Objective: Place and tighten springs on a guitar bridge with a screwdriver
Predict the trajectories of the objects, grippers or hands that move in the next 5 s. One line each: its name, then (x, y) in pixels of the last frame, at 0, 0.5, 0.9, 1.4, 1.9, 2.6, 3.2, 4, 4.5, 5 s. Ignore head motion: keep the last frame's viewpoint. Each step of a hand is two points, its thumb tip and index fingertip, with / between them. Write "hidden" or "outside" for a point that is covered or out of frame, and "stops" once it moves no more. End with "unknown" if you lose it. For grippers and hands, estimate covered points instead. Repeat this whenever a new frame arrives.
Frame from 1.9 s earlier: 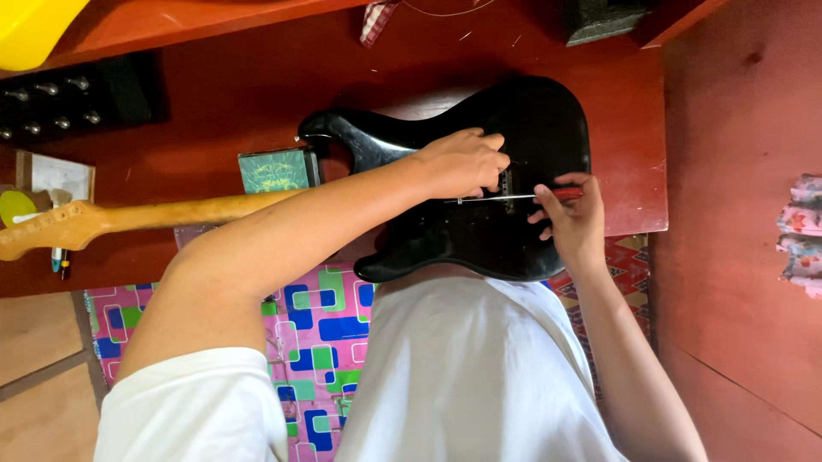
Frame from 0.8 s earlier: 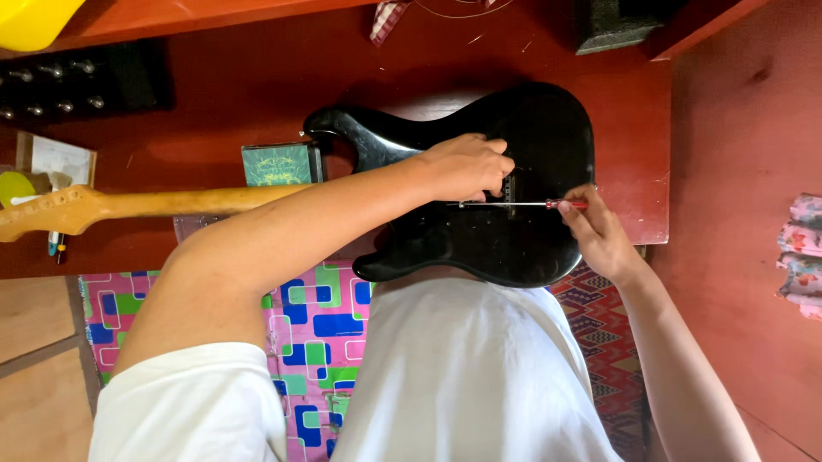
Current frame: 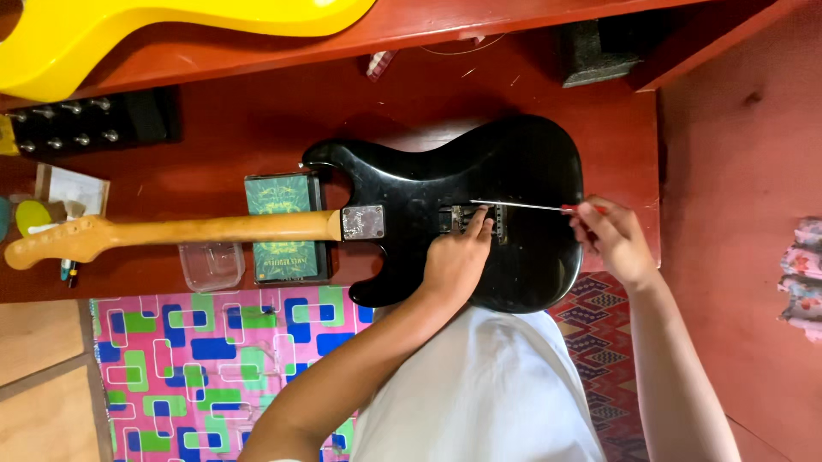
red-handled screwdriver: (542, 207) (518, 203) (521, 201) (517, 202) (519, 204) (543, 250) (522, 241) (520, 234) stops
left hand: (483, 230)/(483, 225) (482, 226)/(482, 223) (482, 227)/(484, 221) (481, 226)/(482, 220) (478, 230)/(484, 221) (485, 222)/(462, 228) (477, 216)/(473, 219) (473, 219)/(472, 219) (473, 223)/(478, 220) (477, 227)/(483, 222)
right hand: (584, 205)/(573, 224) (555, 194)/(553, 217) (560, 195)/(553, 197) (555, 199)/(554, 201) (551, 194)/(550, 218) (581, 251)/(567, 251) (551, 241)/(545, 239) (554, 228)/(550, 230) (550, 231)/(551, 231) (552, 217)/(552, 231)

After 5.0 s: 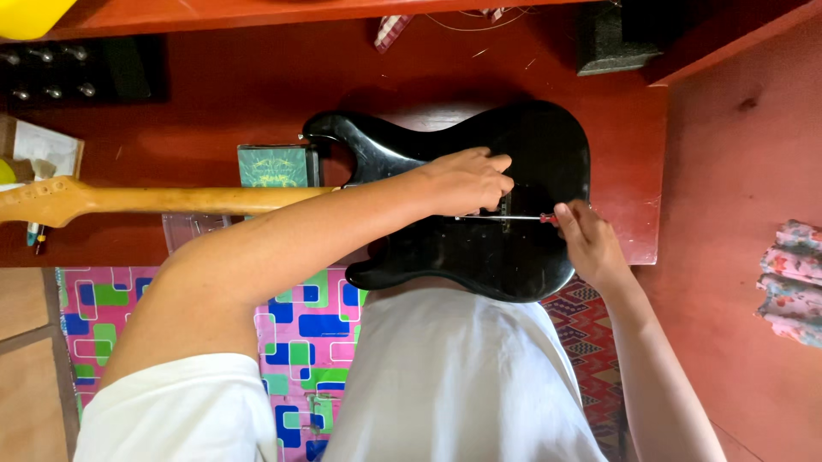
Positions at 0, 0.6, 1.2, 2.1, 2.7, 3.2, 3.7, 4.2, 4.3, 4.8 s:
red-handled screwdriver: (524, 218) (535, 217) (526, 189) (521, 191) (523, 188) (526, 195) (524, 195) (535, 230) (529, 228) (524, 227)
left hand: (480, 212)/(486, 207) (484, 213)/(481, 207) (489, 210)/(487, 208) (491, 207)/(489, 207) (487, 212)/(490, 206) (487, 211)/(490, 207) (482, 215)/(489, 209) (493, 195)/(487, 201) (507, 191)/(497, 190) (492, 225)/(487, 203)
right hand: (557, 207)/(555, 221) (572, 210)/(558, 223) (562, 185)/(553, 183) (563, 190)/(561, 197) (565, 176)/(564, 195) (556, 181)/(561, 216) (548, 186)/(545, 198) (572, 224)/(557, 227) (561, 227)/(549, 227) (551, 225)/(542, 229)

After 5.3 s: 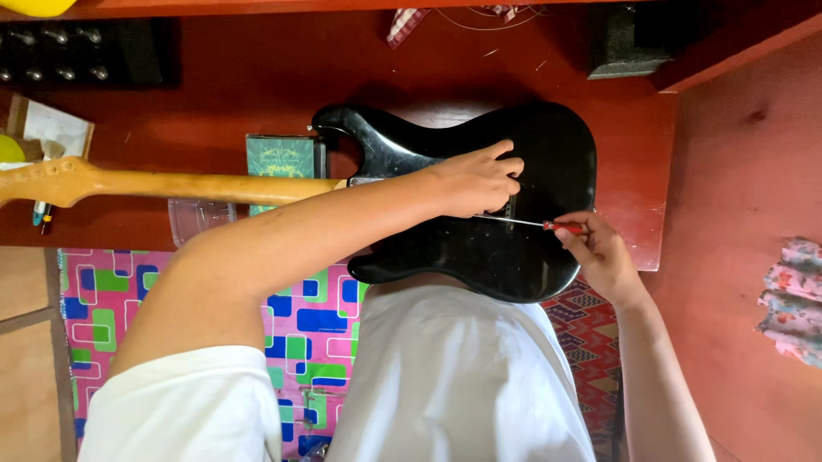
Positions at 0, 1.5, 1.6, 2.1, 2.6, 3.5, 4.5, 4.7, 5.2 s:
red-handled screwdriver: (529, 222) (527, 224) (525, 224) (526, 229) (561, 190) (531, 185) stops
right hand: (560, 233)/(559, 218) (561, 230)/(560, 223) (557, 228)/(551, 220) (557, 230)/(550, 236) (606, 190)/(594, 189) (568, 172)/(555, 179) (556, 186)/(556, 175) (556, 184)/(561, 172) (561, 188)/(556, 187)

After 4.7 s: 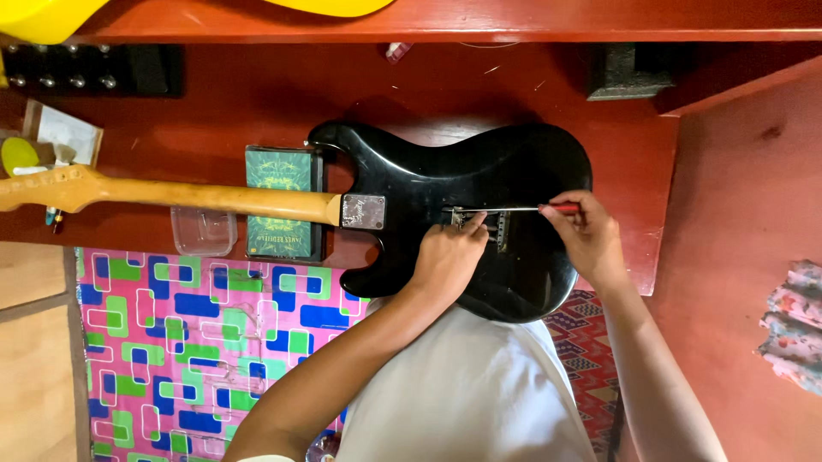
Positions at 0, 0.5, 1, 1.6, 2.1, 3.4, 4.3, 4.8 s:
red-handled screwdriver: (521, 209) (521, 214) (521, 215) (538, 216) (528, 258) (520, 249) stops
left hand: (472, 235)/(477, 236) (473, 229)/(475, 240) (473, 230)/(475, 240) (478, 226)/(470, 243) (481, 228)/(474, 229) (490, 216)/(479, 231) stops
right hand: (548, 212)/(553, 199) (553, 215)/(549, 212) (553, 216)/(553, 225) (571, 227)/(558, 222) (555, 268)/(549, 260) (544, 254)/(540, 250) (552, 258)/(547, 250) (551, 250)/(550, 254)

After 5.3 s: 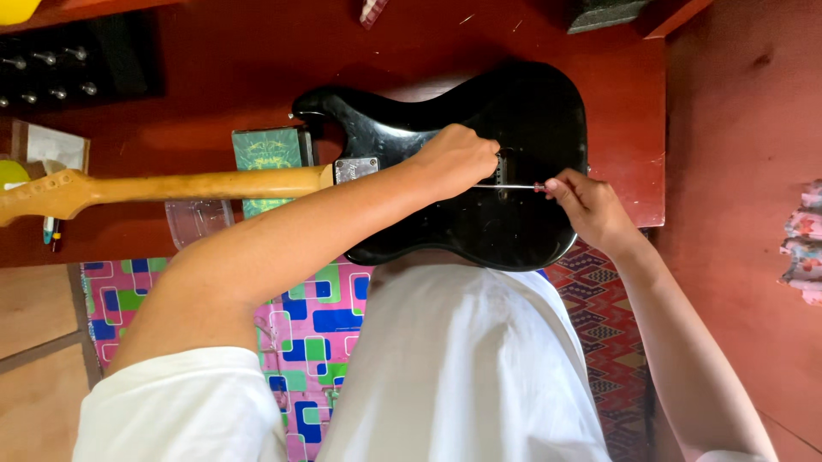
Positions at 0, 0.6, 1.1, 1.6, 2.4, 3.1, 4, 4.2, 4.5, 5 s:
red-handled screwdriver: (519, 187) (553, 184) (518, 154) (517, 155) (513, 154) (516, 160) (515, 156) (570, 159) (528, 201) (521, 192)
left hand: (482, 156)/(467, 175) (479, 167)/(472, 186) (478, 183)/(475, 190) (471, 179)/(473, 186) (468, 178)/(471, 185) (468, 175)/(471, 184) (470, 175)/(471, 186) (462, 182)/(464, 195) (469, 167)/(464, 175) (472, 174)/(468, 174)
right hand: (550, 182)/(546, 191) (590, 176)/(579, 187) (548, 142)/(547, 167) (549, 141)/(551, 166) (542, 152)/(537, 143) (551, 149)/(549, 163) (546, 147)/(551, 156) (607, 153)/(605, 163) (557, 204)/(550, 198) (545, 192)/(540, 189)

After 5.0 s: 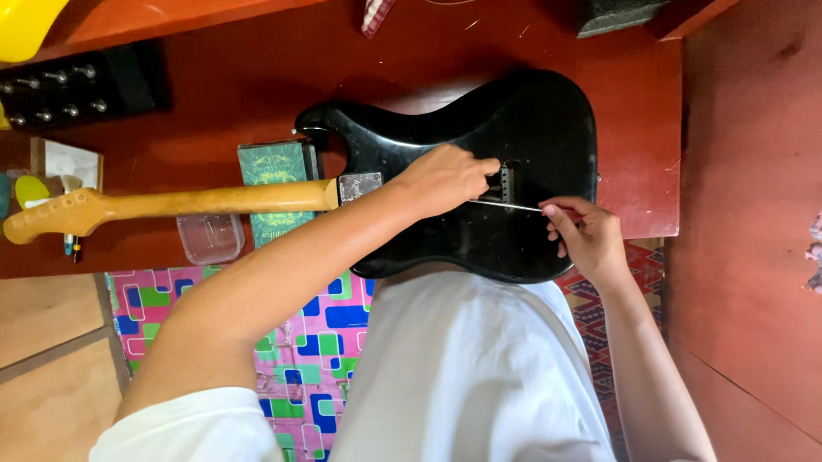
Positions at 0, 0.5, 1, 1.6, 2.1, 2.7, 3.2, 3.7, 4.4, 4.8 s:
right hand: (552, 209)/(547, 205) (551, 203)/(544, 203) (553, 198)/(546, 203) (556, 195)/(555, 203) (565, 201)/(556, 204) (570, 197)/(559, 215) (580, 185)/(558, 209) (574, 189)/(557, 218) (570, 206)/(558, 209) (569, 190)/(568, 231)

